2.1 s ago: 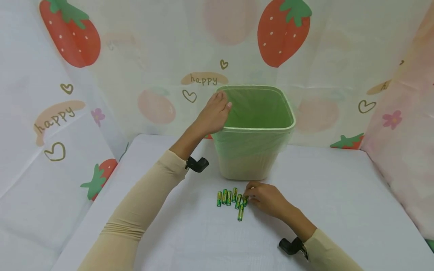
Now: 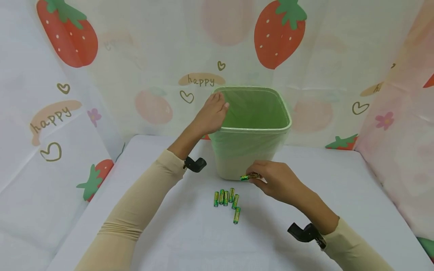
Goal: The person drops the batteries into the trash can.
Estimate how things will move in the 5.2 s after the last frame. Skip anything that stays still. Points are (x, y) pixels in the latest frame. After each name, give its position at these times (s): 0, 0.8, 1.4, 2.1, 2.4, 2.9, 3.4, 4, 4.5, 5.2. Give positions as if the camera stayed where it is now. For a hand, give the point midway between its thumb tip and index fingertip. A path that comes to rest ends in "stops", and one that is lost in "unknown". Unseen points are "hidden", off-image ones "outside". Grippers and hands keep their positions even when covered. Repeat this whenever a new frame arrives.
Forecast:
green and gold battery: (248, 177) (253, 152) (253, 129) (251, 114) (251, 109) (250, 106) hidden hidden hidden hidden
right hand: (244, 178) (248, 154) (247, 132) (245, 116) (244, 113) (243, 110) (245, 105) (247, 112) (244, 117) (246, 126)

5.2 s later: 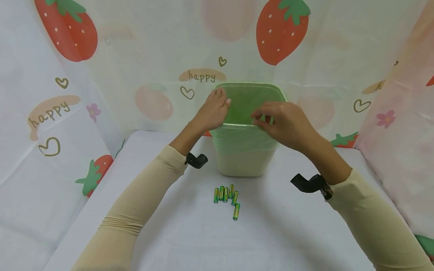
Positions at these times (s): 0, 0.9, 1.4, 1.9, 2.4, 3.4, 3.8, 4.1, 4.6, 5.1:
green and gold battery: (237, 212) (237, 212) (237, 212) (237, 212) (237, 212) (237, 214) (238, 215) (239, 215) (237, 211) (245, 196)
right hand: (248, 123) (243, 148) (240, 165) (234, 183) (232, 196) (234, 209) (234, 213) (235, 213) (235, 210) (241, 197)

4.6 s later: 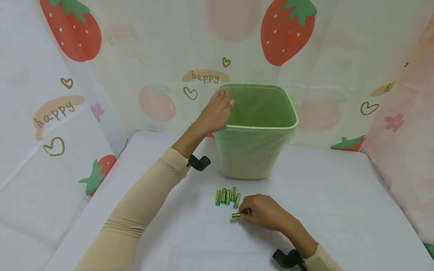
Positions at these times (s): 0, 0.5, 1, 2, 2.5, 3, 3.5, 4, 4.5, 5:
green and gold battery: (239, 215) (246, 200) (253, 184) (252, 137) (259, 111) (259, 101) (257, 105) (255, 105) hidden hidden
right hand: (237, 211) (243, 199) (250, 183) (250, 141) (257, 117) (256, 106) (253, 107) (250, 105) (251, 106) (251, 110)

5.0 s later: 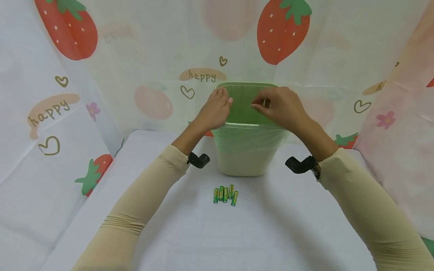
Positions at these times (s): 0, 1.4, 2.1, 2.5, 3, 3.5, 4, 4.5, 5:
right hand: (248, 109) (245, 145) (236, 171) (234, 181) (233, 188) (233, 191) (231, 194) (232, 200) (234, 202)

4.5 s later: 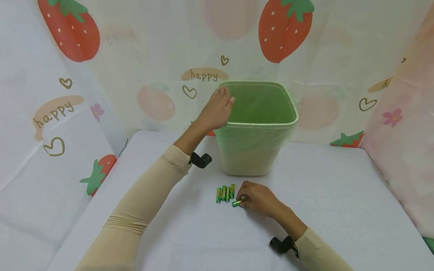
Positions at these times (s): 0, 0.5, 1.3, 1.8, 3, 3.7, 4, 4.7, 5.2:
green and gold battery: (238, 202) (239, 205) (253, 185) (262, 173) (274, 129) (268, 109) (266, 109) hidden hidden
right hand: (235, 199) (237, 202) (248, 184) (257, 174) (268, 132) (263, 115) stops

